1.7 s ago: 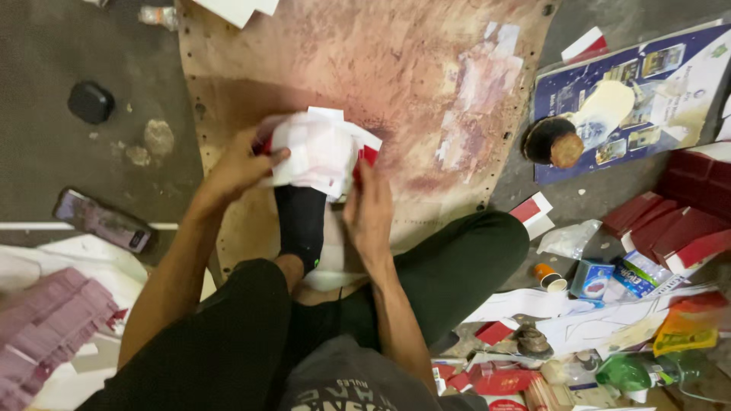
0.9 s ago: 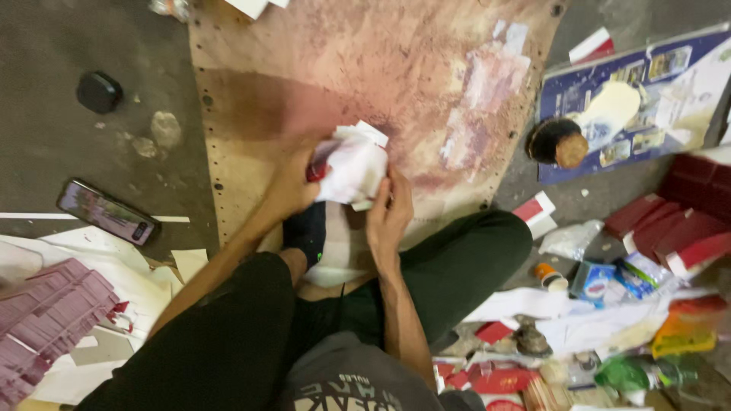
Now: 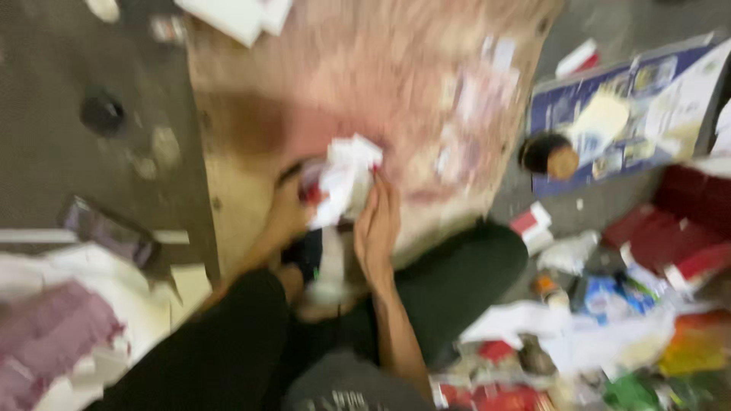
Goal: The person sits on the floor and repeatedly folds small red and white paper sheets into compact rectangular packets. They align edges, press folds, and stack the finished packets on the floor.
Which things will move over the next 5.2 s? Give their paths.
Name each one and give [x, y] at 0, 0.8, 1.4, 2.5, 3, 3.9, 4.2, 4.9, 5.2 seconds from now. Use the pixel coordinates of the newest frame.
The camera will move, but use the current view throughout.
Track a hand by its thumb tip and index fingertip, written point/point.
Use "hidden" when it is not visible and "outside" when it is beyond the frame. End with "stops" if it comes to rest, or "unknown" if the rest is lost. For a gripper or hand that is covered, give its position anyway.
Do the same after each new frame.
stack of red and white paper box blanks: [339, 183] [333, 183] [318, 175] [324, 154] [319, 167] [341, 172] [347, 170] [333, 165] [328, 163]
single red folded packet with white flap: hidden hidden hidden [629, 208] [629, 208] [629, 208] [629, 208] [629, 208] [622, 193]
left hand: [320, 182]/[315, 158] [311, 176]/[305, 156] [308, 173]/[296, 143] [327, 143]/[313, 131] [316, 166]/[303, 154] [320, 167]/[317, 144] [325, 164]/[317, 138] [323, 168]/[316, 146] [319, 166]/[310, 147]
right hand: [346, 186]/[350, 171] [362, 202]/[363, 182] [344, 207]/[350, 191] [348, 170]/[360, 164] [348, 192]/[357, 179] [373, 184]/[373, 171] [369, 189]/[378, 171] [584, 206]/[609, 207] [589, 188]/[633, 166]

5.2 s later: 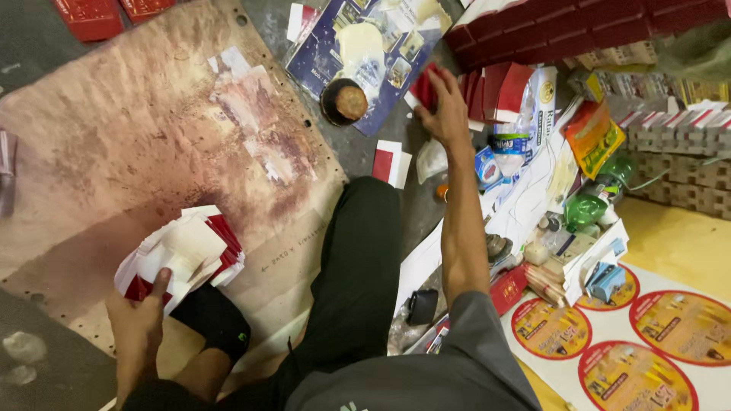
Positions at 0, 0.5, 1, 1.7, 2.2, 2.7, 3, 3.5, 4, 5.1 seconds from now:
stack of red and white paper box blanks: [179, 257] [179, 258] [178, 258] [177, 261] [160, 254] [143, 264] [140, 261] [138, 260] [137, 255] [178, 258]
single red folded packet with white flap: [425, 89] [422, 86] [425, 82] [427, 81] [415, 105] stops
left hand: [168, 268]/[148, 257] [167, 270]/[152, 259] [167, 272]/[147, 256] [166, 272]/[153, 262] [140, 274]/[120, 258] [148, 279]/[140, 269] [147, 270]/[139, 263] [145, 263]/[140, 261] [139, 256]/[143, 262] [167, 266]/[140, 256]
right hand: [409, 103]/[421, 59] [407, 89]/[415, 74] [422, 75]/[424, 71] [428, 69]/[426, 60] [375, 157]/[379, 141] [195, 276]/[187, 258] [195, 269]/[191, 254] [200, 264]/[195, 248] [199, 262]/[197, 243] [207, 253]/[199, 241]

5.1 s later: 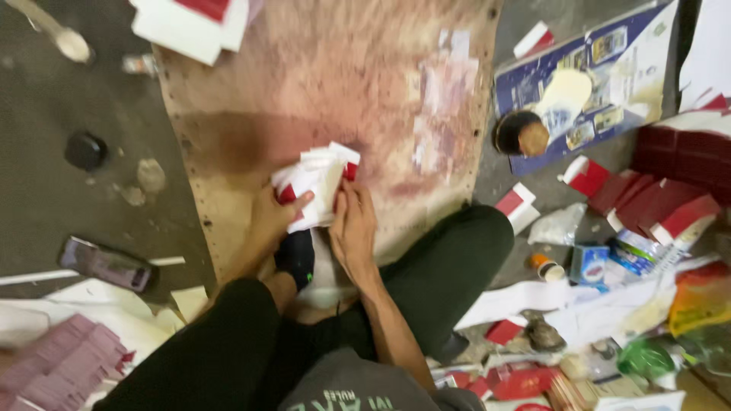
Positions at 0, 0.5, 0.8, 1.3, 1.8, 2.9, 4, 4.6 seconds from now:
stack of red and white paper box blanks: [315, 185] [314, 185] [312, 183] [310, 182] [303, 190] [296, 193] [276, 173] [302, 191]
left hand: [300, 186]/[288, 164] [302, 185]/[290, 163] [301, 182]/[288, 159] [295, 172]/[275, 161] [292, 188]/[277, 158] [284, 185]/[264, 158] [268, 185]/[264, 160] [278, 176]/[261, 155]
right hand: [341, 196]/[339, 182] [340, 197]/[340, 182] [341, 204]/[342, 181] [332, 202]/[344, 179] [325, 210]/[331, 187] [324, 212]/[325, 189] [313, 209]/[326, 189] [324, 211]/[319, 192]

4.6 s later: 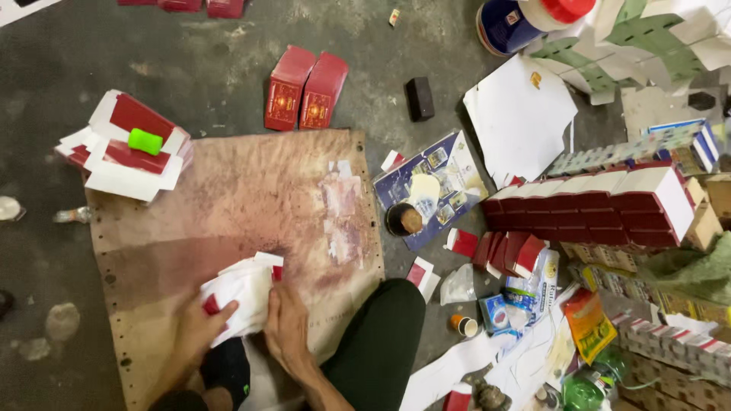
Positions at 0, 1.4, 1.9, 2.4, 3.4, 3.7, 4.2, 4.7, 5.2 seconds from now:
stack of red and white paper box blanks: [241, 296] [239, 285] [238, 286] [241, 286] [241, 286] [241, 286] [242, 288] [226, 284] [215, 281]
left hand: [216, 288]/[198, 274] [243, 317]/[228, 300] [242, 317]/[223, 301] [221, 290]/[209, 278] [228, 289]/[207, 271] [222, 289]/[203, 279] [233, 301]/[217, 295] [214, 290]/[203, 280] [220, 286]/[208, 281]
right hand: [265, 306]/[257, 290] [256, 300]/[256, 284] [256, 300]/[256, 284] [256, 301]/[257, 285] [255, 302]/[256, 280] [255, 306]/[255, 288] [265, 301]/[266, 286] [255, 319]/[253, 300] [249, 311]/[253, 291]

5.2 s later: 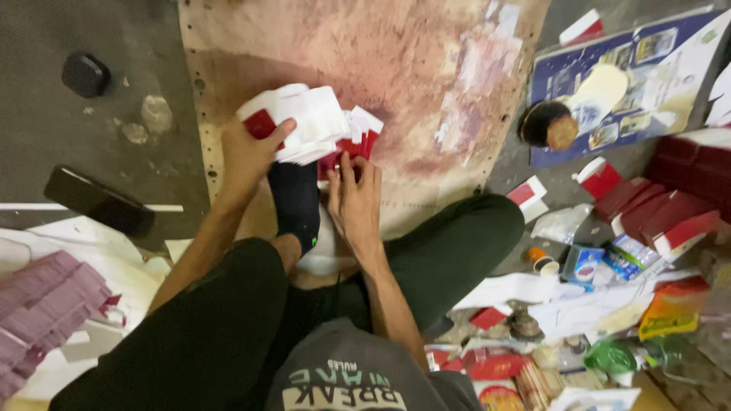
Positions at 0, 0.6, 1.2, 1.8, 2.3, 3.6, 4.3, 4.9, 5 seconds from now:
stack of red and white paper box blanks: [306, 127] [328, 139] [329, 145] [331, 142] [302, 125] [335, 139] stops
left hand: [309, 132]/[297, 121] [317, 143]/[294, 129] [316, 139]/[297, 127] [310, 150]/[290, 138] [306, 137]/[293, 127] [306, 126]/[287, 129] [326, 169]/[326, 131] [323, 150]/[335, 127] [327, 165]/[338, 139]
right hand: [336, 176]/[345, 155] [343, 174]/[354, 159] [340, 174]/[345, 161] [340, 177]/[349, 151] [332, 179]/[340, 159] [324, 180]/[332, 162] [348, 165]/[354, 168] [346, 166]/[346, 137] [347, 162]/[352, 124]

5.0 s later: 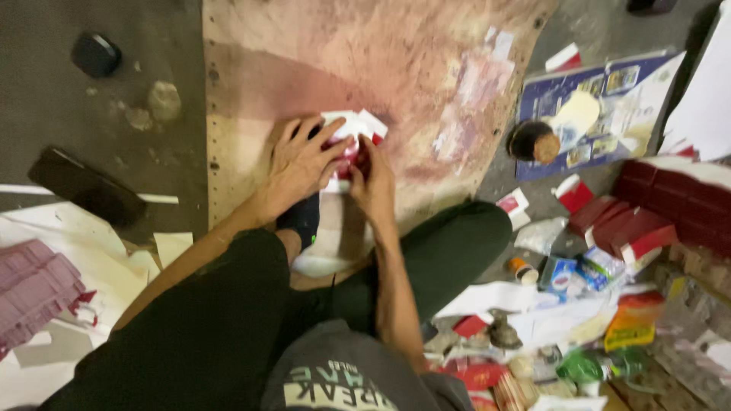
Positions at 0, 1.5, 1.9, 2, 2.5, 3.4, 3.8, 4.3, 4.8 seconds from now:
stack of red and white paper box blanks: [348, 144] [334, 134] [369, 118] [367, 122] [352, 133] [364, 127] [364, 133] [360, 124] [366, 145]
left hand: [336, 167]/[349, 142] [294, 117]/[281, 67] [334, 124]/[330, 101] [352, 137]/[357, 128] [353, 142]/[356, 119] [366, 161]/[372, 95] [360, 164]/[369, 99] [360, 138]/[356, 114] [344, 155]/[352, 119]
right hand: [355, 165]/[363, 129] [335, 145]/[361, 105] [362, 133]/[396, 97] [367, 124]/[388, 100] [403, 108]/[398, 102] [427, 154]/[405, 84] [376, 148]/[398, 105] [388, 139]/[424, 111] [431, 117]/[421, 86]

